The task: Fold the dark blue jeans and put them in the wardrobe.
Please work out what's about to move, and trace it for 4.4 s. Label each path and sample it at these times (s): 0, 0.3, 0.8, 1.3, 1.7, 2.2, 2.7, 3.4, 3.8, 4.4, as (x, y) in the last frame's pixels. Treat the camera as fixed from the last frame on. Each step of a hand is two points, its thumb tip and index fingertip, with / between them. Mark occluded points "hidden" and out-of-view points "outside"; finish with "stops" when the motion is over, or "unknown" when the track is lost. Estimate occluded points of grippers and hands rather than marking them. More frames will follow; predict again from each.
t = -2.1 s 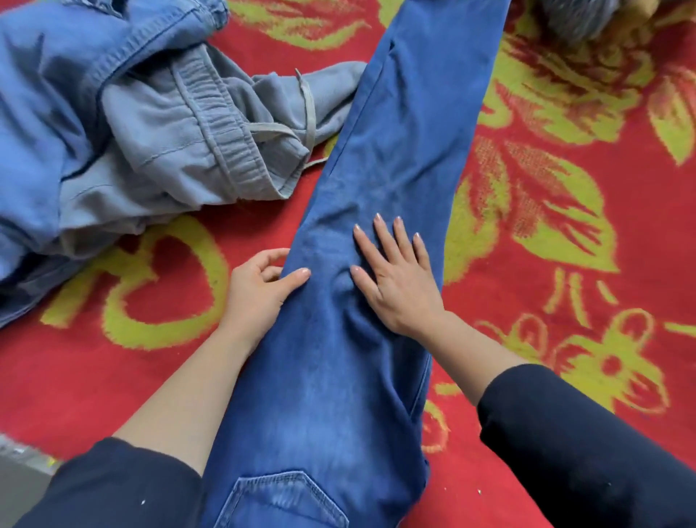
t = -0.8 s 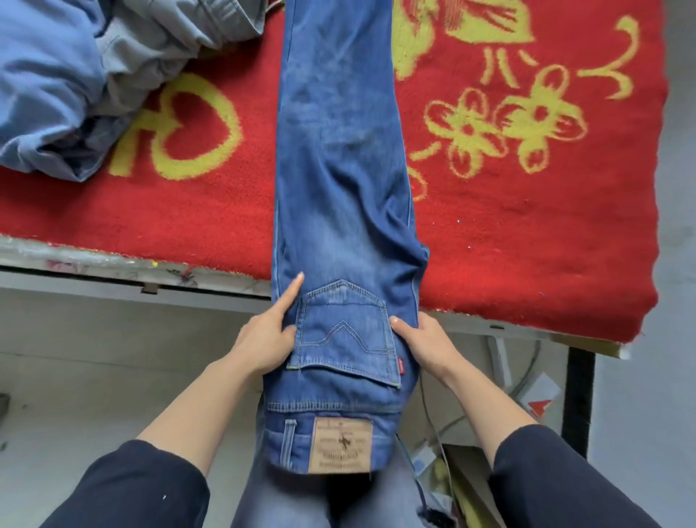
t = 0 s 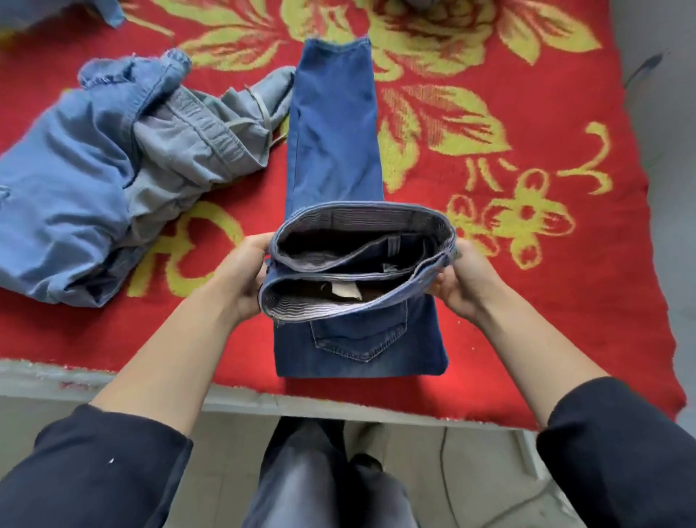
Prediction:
dark blue jeans: (353, 272) (346, 198) (343, 147) (342, 154) (345, 163) (354, 186) (368, 248) (365, 227) (369, 236) (362, 253)
left hand: (299, 247)/(315, 250) (291, 129)/(310, 129) outside/(304, 19) (331, 225)/(330, 195) (296, 279)/(312, 241) (329, 269)/(313, 270) (350, 286)/(344, 288) (340, 169)/(335, 162) (341, 173)/(330, 168) (325, 212)/(313, 216)
right hand: (422, 243)/(414, 242) (404, 142)/(395, 142) (402, 56)/(391, 55) (364, 223)/(365, 188) (395, 271)/(377, 236) (407, 256)/(417, 251) (437, 269)/(422, 275) (388, 175)/(397, 148) (381, 193)/(386, 145) (373, 221)/(370, 197)

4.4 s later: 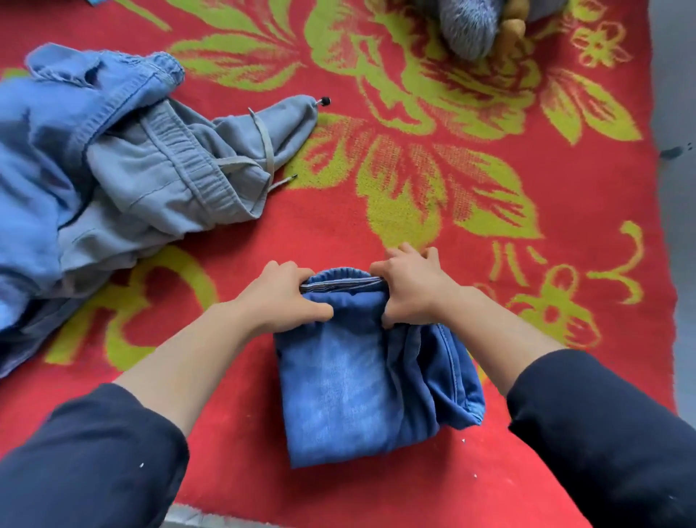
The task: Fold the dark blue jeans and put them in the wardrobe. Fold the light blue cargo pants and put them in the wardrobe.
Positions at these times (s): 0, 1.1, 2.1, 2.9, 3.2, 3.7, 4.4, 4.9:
dark blue jeans: (368, 368) hidden hidden outside outside outside outside outside

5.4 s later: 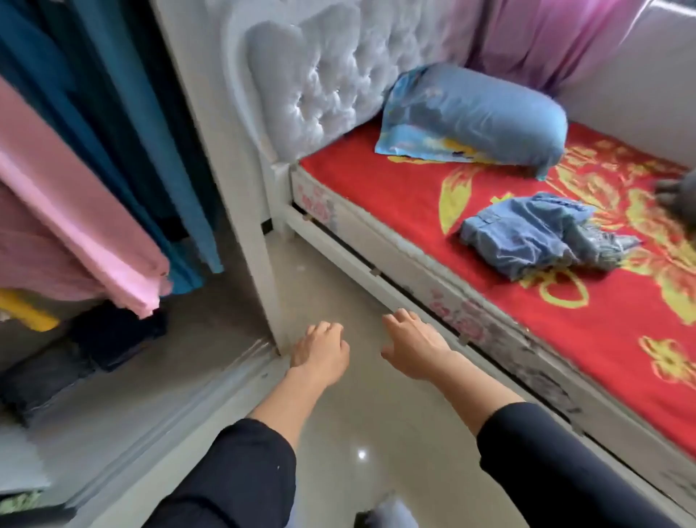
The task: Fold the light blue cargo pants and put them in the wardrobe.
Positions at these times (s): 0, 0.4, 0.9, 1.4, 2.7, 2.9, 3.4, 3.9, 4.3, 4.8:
light blue cargo pants: (524, 232) (524, 232) (524, 232) (527, 233) (601, 167) (687, 123) outside outside outside outside
left hand: (341, 336)/(342, 326) (509, 306)/(502, 299) (521, 227)/(517, 227) (518, 204)/(515, 202) (616, 130)/(626, 125) outside outside outside outside outside
right hand: (381, 344)/(385, 322) (559, 320)/(562, 308) (561, 242)/(563, 243) (569, 220)/(576, 222) (657, 138)/(653, 137) outside outside outside outside outside

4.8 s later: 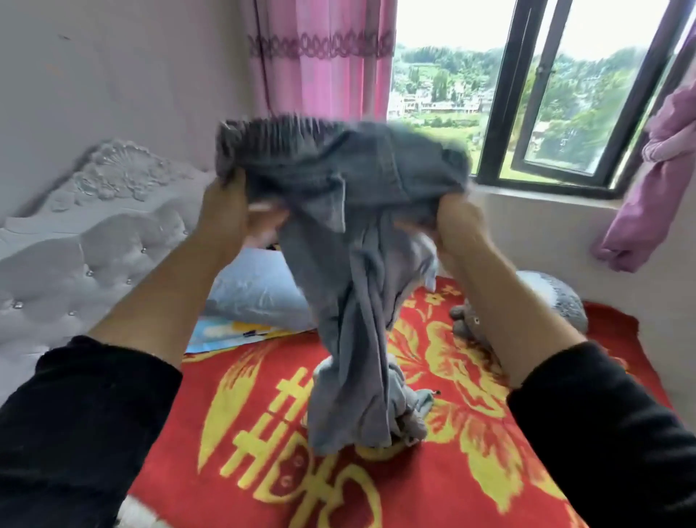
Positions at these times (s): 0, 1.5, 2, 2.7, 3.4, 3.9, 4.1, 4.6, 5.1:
light blue cargo pants: (348, 261) (460, 382) (594, 217) (610, 464) outside outside outside outside outside
left hand: (244, 165)/(260, 174) (413, 285)/(415, 293) unknown
right hand: (435, 179)/(423, 177) (578, 349)/(566, 373) outside outside outside outside outside outside (502, 482)/(508, 479)

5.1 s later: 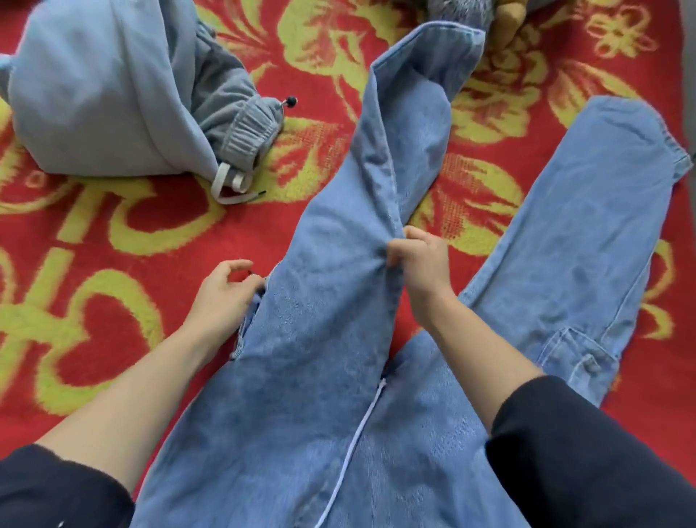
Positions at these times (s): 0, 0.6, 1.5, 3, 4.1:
light blue cargo pants: (381, 381) (392, 343) (378, 317) (382, 413) (283, 361)
left hand: (264, 278)/(260, 266) (345, 263)/(344, 247) (340, 214)/(337, 175) outside (102, 495)/(95, 525)
right hand: (384, 258)/(395, 255) (413, 126)/(434, 134) (414, 166)/(434, 146) (540, 372)/(544, 344) (303, 400)/(300, 399)

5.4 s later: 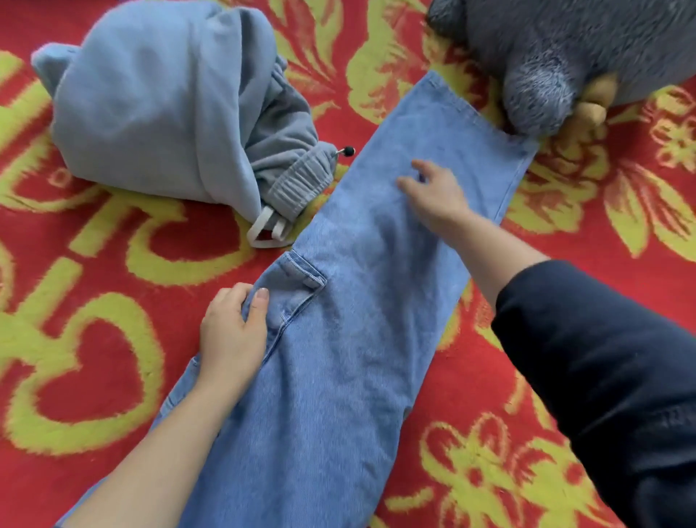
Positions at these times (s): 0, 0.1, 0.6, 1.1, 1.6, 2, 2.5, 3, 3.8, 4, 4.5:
light blue cargo pants: (337, 337) (338, 339) (319, 353) (287, 418) outside outside outside (339, 404) (348, 342) (348, 348) outside
left hand: (259, 289)/(259, 308) (258, 289)/(260, 304) (232, 350)/(207, 345) outside outside outside outside (360, 189)/(359, 203) (193, 480)/(269, 427) (223, 459)/(289, 407) outside
right hand: (400, 179)/(411, 161) (394, 209)/(404, 186) (353, 332)/(371, 293) outside/(344, 520) outside outside outside (511, 321)/(490, 302) outside/(333, 484) (340, 520)/(331, 462) outside

